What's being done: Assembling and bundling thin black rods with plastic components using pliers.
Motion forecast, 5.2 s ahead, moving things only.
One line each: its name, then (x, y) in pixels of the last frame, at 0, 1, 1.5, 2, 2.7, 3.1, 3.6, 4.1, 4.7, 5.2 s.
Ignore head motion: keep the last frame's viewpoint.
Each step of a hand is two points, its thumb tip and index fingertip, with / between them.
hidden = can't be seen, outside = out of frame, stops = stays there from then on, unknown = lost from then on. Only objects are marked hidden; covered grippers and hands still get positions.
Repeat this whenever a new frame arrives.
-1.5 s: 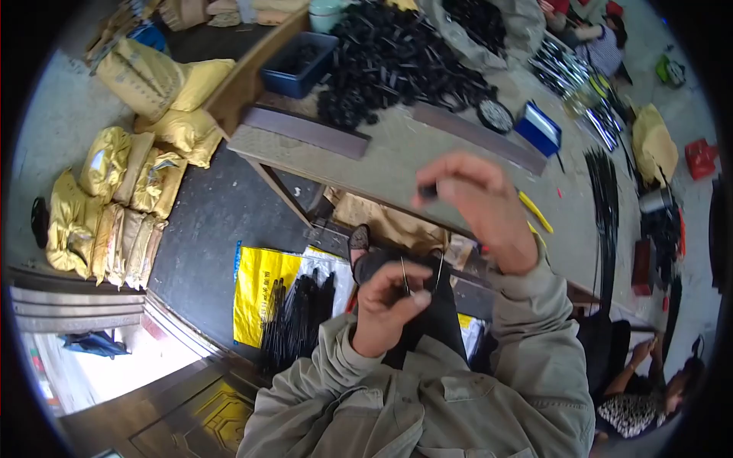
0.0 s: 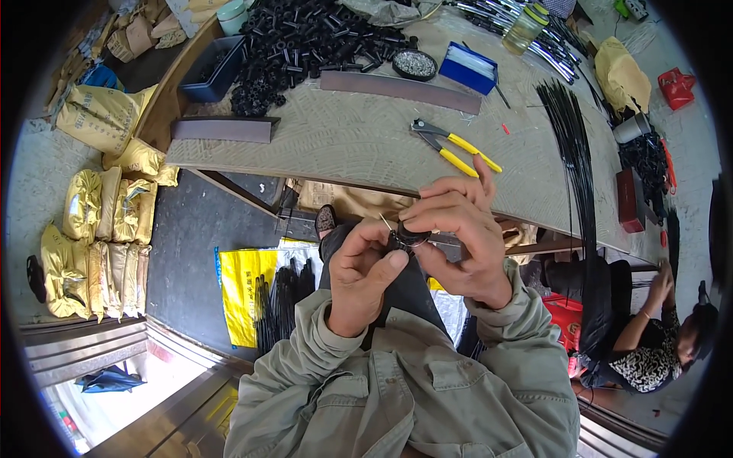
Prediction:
yellow-handled pliers: (450, 144) (450, 144) (450, 144) (450, 144) (450, 144) (450, 144) (445, 141) (458, 191) (387, 307) (402, 311)
black plastic cylindrical hub: (409, 232) (351, 284) (341, 316) (341, 292) (305, 315) (319, 326) (331, 313) (323, 314) (318, 314) (328, 327)
wire-strung bundle of black rods: (401, 245) (344, 292) (332, 314) (329, 291) (326, 307) (338, 323) (344, 319) (336, 318) (333, 318) (345, 331)
left hand: (408, 261)/(393, 234) (343, 298)/(349, 272) (331, 328)/(343, 308) (330, 298)/(336, 279) (320, 326)/(311, 289) (349, 333)/(340, 304) (326, 335)/(356, 303) (319, 336)/(346, 312) (312, 341)/(330, 295) (337, 351)/(354, 287)
right hand: (415, 242)/(414, 231) (356, 313)/(379, 289) (360, 339)/(367, 310) (349, 304)/(363, 285) (343, 305)/(340, 293) (347, 316)/(342, 304) (464, 152)/(476, 141) (446, 216)/(439, 211) (405, 268)/(388, 270) (424, 288)/(413, 281)

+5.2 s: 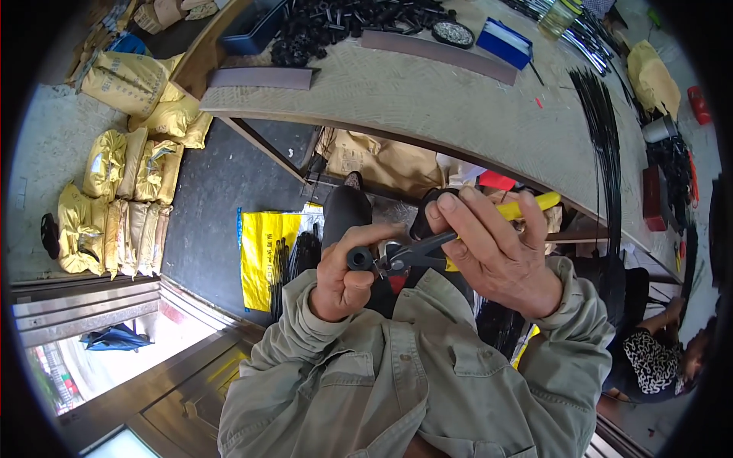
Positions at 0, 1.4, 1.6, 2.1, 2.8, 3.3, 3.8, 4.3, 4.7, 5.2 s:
yellow-handled pliers: (441, 244) (432, 253) (445, 281) (457, 291) (451, 277) (431, 251) (476, 107) (452, 23) (465, 18) (449, 156)
black plastic cylindrical hub: (360, 259) (365, 258) (376, 280) (388, 289) (385, 275) (371, 253) (344, 228) (336, 206) (335, 211) (375, 219)
left hand: (367, 282)/(390, 222) (371, 281)/(389, 219) (386, 300)/(403, 237) (406, 327)/(420, 258) (409, 323)/(430, 262) (392, 278)/(395, 226) (324, 237)/(365, 204) (320, 204)/(361, 197) (319, 208)/(361, 202) (363, 220)/(398, 194)
right hand: (461, 234)/(451, 220) (435, 259)/(431, 237) (469, 284)/(458, 255) (480, 301)/(477, 258) (490, 320)/(464, 277) (452, 265)/(446, 243) (454, 144)/(455, 144) (460, 40)/(465, 36) (466, 32)/(475, 27) (396, 206)/(398, 198)

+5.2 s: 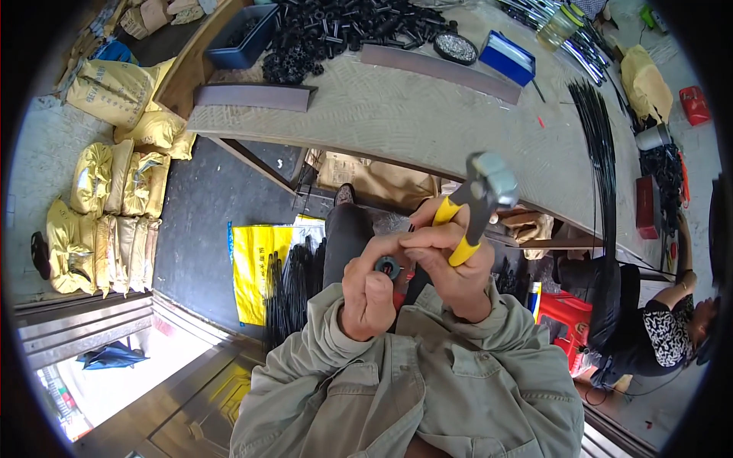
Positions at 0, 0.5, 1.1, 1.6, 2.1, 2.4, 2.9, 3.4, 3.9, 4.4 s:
yellow-handled pliers: (470, 214) (500, 289) (495, 310) (435, 293) (409, 295) (411, 287) (412, 277) (411, 280) (441, 296) (473, 318)
black plastic cylindrical hub: (387, 268) (430, 311) (424, 324) (357, 311) (336, 311) (341, 305) (337, 299) (338, 305) (361, 303) (395, 320)
left hand: (378, 275)/(407, 237) (438, 329)/(439, 280) (421, 343)/(434, 297) (341, 330)/(376, 286) (308, 333)/(356, 286) (318, 322)/(365, 281) (312, 320)/(360, 269) (326, 327)/(351, 263) (341, 319)/(392, 272) (380, 341)/(421, 304)
right hand: (406, 251)/(409, 244) (436, 287)/(448, 271) (427, 315)/(436, 305) (386, 316)/(396, 296) (441, 287)/(431, 274) (452, 266)/(444, 247) (450, 269)/(433, 242) (462, 268)/(447, 245) (474, 293)/(460, 281) (515, 336)/(489, 316)

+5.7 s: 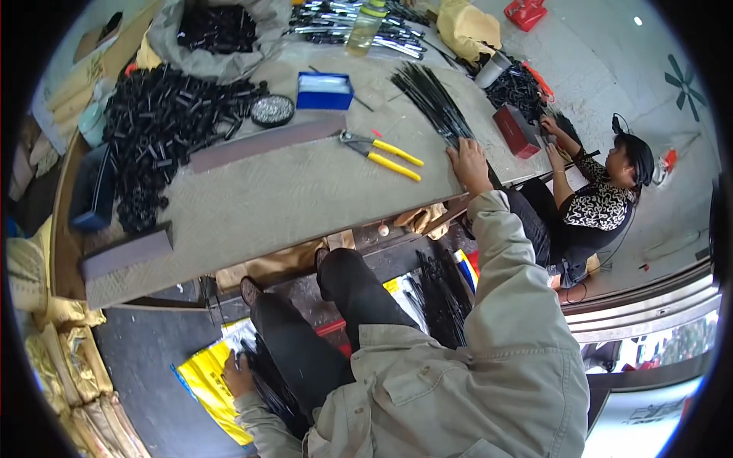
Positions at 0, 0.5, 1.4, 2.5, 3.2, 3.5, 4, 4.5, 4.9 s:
bundle of thin black hinged rods: (449, 120) (441, 125) (483, 77) (310, 206) (235, 248) (305, 173) (317, 216) (308, 205) (301, 228)
left hand: (241, 357)/(227, 349) (258, 341)/(246, 333) (273, 344)/(255, 333) (237, 85)/(267, 95) (177, 182)/(233, 141) (342, 183)/(325, 124) (368, 271)/(358, 192) (354, 245)/(342, 181) (323, 239)/(314, 180)
right hand: (446, 150)/(462, 137) (439, 145)/(444, 141) (489, 33)/(482, 43) (386, 310)/(383, 253) (529, 224)/(524, 216) (403, 270)/(398, 227) (360, 280)/(342, 279) (372, 267)/(355, 265) (345, 288)/(329, 297)

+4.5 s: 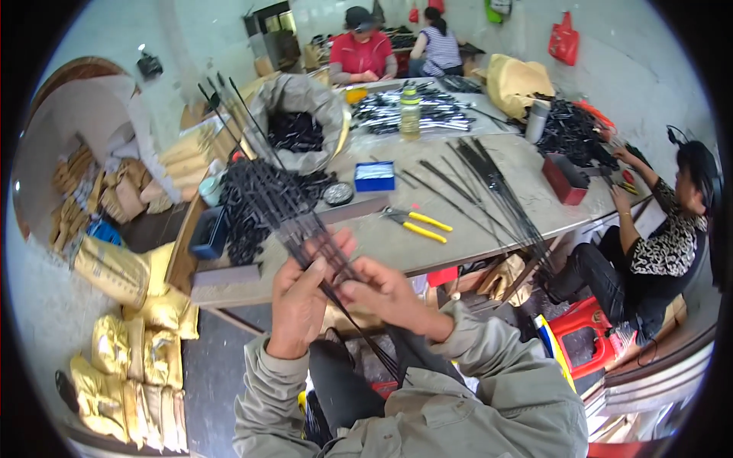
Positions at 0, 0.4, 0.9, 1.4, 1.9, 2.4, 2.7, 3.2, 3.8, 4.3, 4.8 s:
bundle of thin black hinged rods: (309, 240) (311, 253) (309, 284) (296, 245) (315, 271) (335, 277) (333, 264) (328, 261) (333, 266) (332, 269) hidden
left hand: (322, 258)/(330, 231) (317, 258)/(323, 232) (297, 257)/(293, 239) (318, 283)/(324, 271) (312, 209)/(322, 186) (344, 303)/(340, 254) (345, 289)/(342, 253) (342, 292)/(340, 257) (342, 288)/(336, 248) (327, 280)/(336, 248) unknown
right hand: (349, 280)/(345, 281) (335, 292)/(329, 298) (333, 315)/(328, 316) (324, 277)/(312, 280) (334, 311)/(326, 309) (347, 320)/(341, 314) (376, 309)/(370, 298) (376, 177)/(379, 176) (345, 198)/(343, 199) stops

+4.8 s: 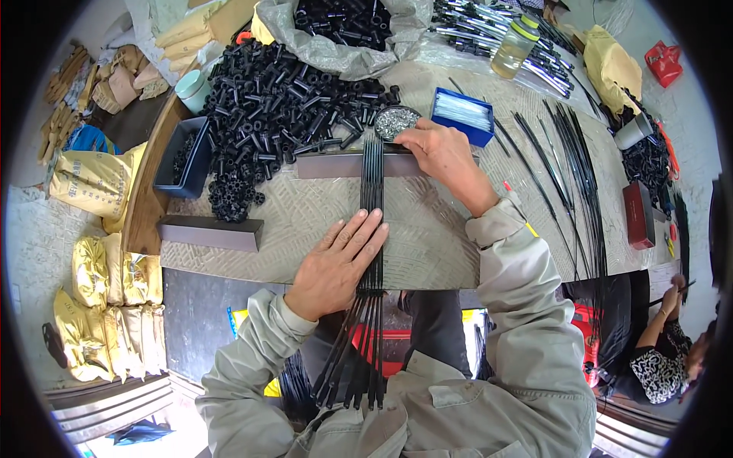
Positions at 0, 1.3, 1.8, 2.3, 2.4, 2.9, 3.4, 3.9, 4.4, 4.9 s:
bundle of thin black hinged rods: hidden (373, 265) (371, 257) (369, 280) (371, 278) (370, 277) (370, 276) (369, 276) (371, 274) (374, 257)
right hand: (409, 144)/(404, 143) (416, 143)/(413, 144) (397, 137)/(391, 128) (472, 104)/(471, 105) (475, 105)/(474, 106) (421, 149)/(412, 150) (421, 149)/(413, 149) (404, 151)/(397, 150) (401, 147)/(397, 144) (468, 111)/(468, 108)

